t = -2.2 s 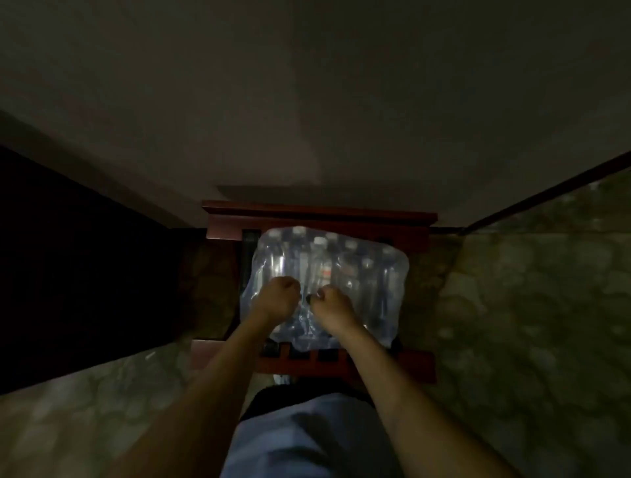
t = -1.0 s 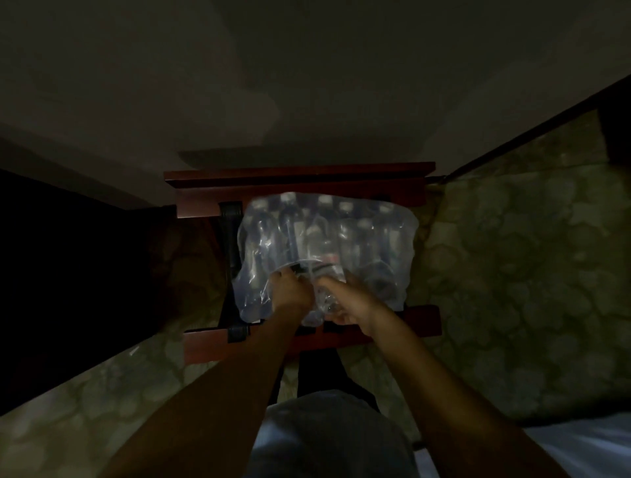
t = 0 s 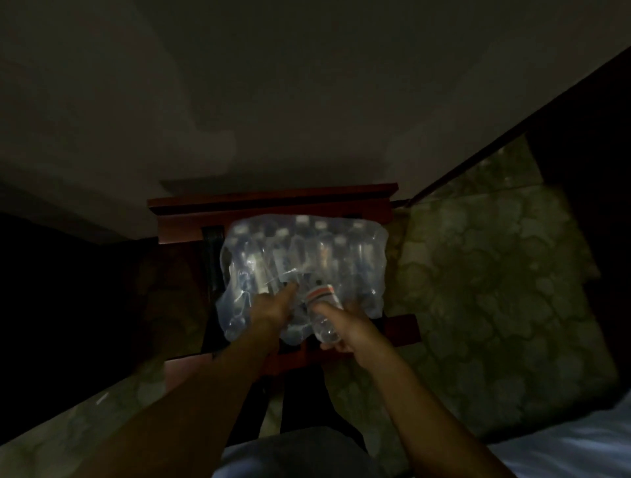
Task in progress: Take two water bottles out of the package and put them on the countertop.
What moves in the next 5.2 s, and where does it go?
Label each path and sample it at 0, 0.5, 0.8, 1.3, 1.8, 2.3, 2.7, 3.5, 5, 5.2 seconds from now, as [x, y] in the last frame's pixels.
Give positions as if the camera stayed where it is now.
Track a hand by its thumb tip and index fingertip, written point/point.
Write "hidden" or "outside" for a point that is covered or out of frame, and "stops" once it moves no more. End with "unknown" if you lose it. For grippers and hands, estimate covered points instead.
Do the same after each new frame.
clear water bottle with white cap: [290, 294] [283, 342] [272, 408] hidden hidden hidden hidden hidden hidden hidden
clear water bottle with white cap: [321, 304] [325, 318] [277, 323] outside hidden hidden hidden hidden hidden hidden
left hand: [296, 282]/[290, 294] [299, 339]/[306, 339] [291, 412]/[301, 397] outside unknown
right hand: [309, 303]/[318, 308] [311, 313]/[321, 314] [279, 364]/[310, 311] outside unknown

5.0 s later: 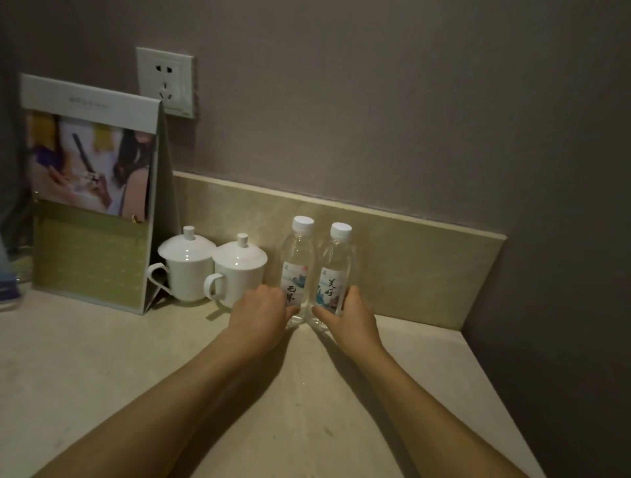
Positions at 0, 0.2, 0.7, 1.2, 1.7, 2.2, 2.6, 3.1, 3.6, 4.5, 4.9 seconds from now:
clear water bottle with white cap: [297, 270] [295, 269] [288, 263] [284, 261] [287, 261] [287, 260] [284, 262] [284, 262] hidden hidden hidden
clear water bottle with white cap: [332, 277] [330, 274] [323, 270] [319, 268] [321, 268] [321, 268] [321, 269] [321, 269] hidden hidden hidden
left hand: [299, 303]/[280, 305] [298, 300]/[279, 300] [291, 294]/[272, 296] [285, 291]/[270, 295] [289, 292]/[273, 296] [290, 290]/[274, 300] [327, 293]/[308, 305] outside/[600, 429] outside outside outside
right hand: [313, 306]/[338, 297] [311, 301]/[336, 294] [303, 294]/[329, 289] [300, 293]/[327, 286] [305, 294]/[325, 287] [302, 295]/[327, 289] [333, 301]/[357, 291] outside outside outside outside

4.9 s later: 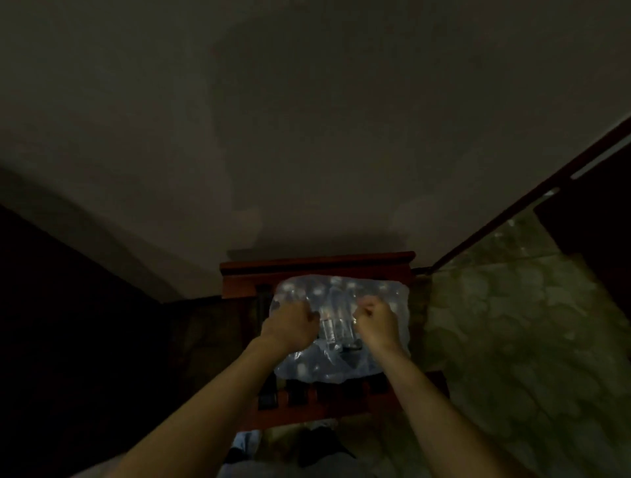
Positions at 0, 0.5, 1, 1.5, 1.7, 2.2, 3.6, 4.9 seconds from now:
clear water bottle with white cap: hidden hidden hidden [297, 324] [306, 324] [323, 340] [272, 365] hidden
clear water bottle with white cap: hidden hidden hidden [344, 320] [346, 322] [345, 338] [317, 337] hidden
left hand: [317, 310]/[309, 322] [329, 338]/[326, 340] [322, 330]/[293, 334] [330, 332]/[322, 343] [331, 333]/[324, 345] [338, 324]/[340, 334] [288, 377]/[305, 378] unknown
right hand: [361, 311]/[354, 311] [336, 341]/[336, 338] [337, 325]/[343, 326] [326, 335]/[331, 345] [327, 336]/[330, 344] [334, 334]/[339, 337] [305, 345]/[312, 346] unknown

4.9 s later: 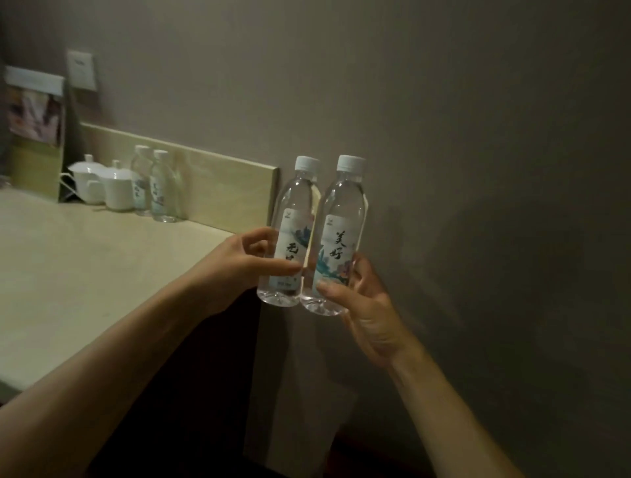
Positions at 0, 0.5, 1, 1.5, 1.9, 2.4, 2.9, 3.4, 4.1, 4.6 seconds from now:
clear water bottle with white cap: [291, 233] [162, 203] [142, 212] [144, 215] [149, 212] [157, 199] [165, 198] [173, 193] [179, 192] [183, 192]
clear water bottle with white cap: [336, 237] [203, 206] [170, 222] [169, 221] [171, 219] [179, 206] [187, 205] [193, 200] [200, 198] [203, 196]
left hand: [296, 268]/[300, 244] [161, 230]/[179, 214] [142, 237]/[152, 214] [144, 247]/[147, 219] [150, 243]/[152, 225] [158, 227]/[160, 214] [165, 221]/[158, 207] [173, 215]/[166, 203] [178, 213]/[172, 218] [183, 213]/[174, 216]
right hand: [318, 286]/[325, 254] [179, 243]/[204, 218] [148, 246]/[173, 228] [149, 247]/[170, 229] [150, 244]/[173, 230] [158, 227]/[182, 220] [168, 224]/[189, 218] [176, 218]/[195, 212] [182, 215]/[200, 211] [185, 212]/[204, 211]

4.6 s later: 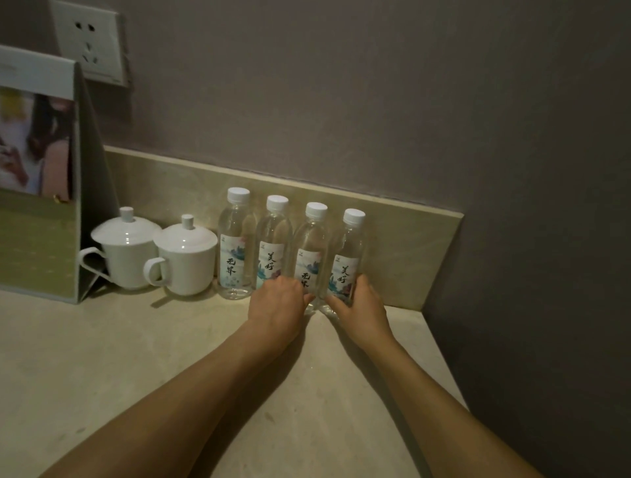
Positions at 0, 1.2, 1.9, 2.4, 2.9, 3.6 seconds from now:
left hand: [314, 290]/[292, 293] [313, 289]/[296, 293] [324, 298]/[300, 305] [341, 294]/[316, 314] [585, 380]/[533, 407] outside
right hand: [324, 292]/[344, 283] [326, 293]/[346, 285] [337, 301]/[359, 291] [364, 307]/[362, 309] [628, 394]/[620, 366] outside

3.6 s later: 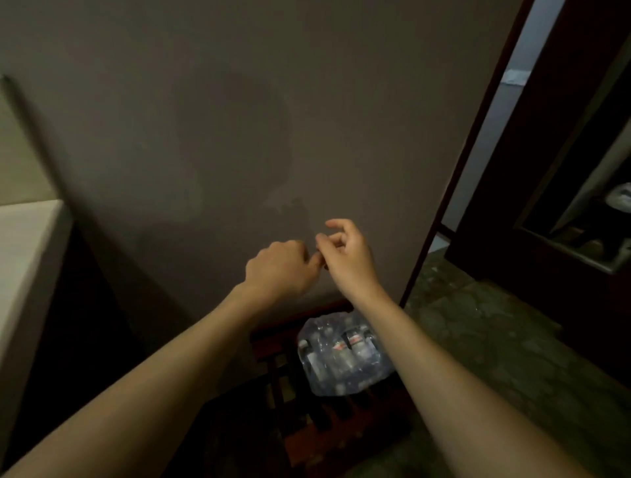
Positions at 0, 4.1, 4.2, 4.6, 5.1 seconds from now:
clear water bottle with white cap: hidden [356, 352] [355, 346] [350, 341] [359, 340]
clear water bottle with white cap: hidden hidden [348, 332] [359, 342] [381, 341]
left hand: [324, 247]/[306, 261] [351, 343]/[353, 355] [347, 336]/[350, 347] [345, 327]/[357, 334] [366, 340]/[369, 348]

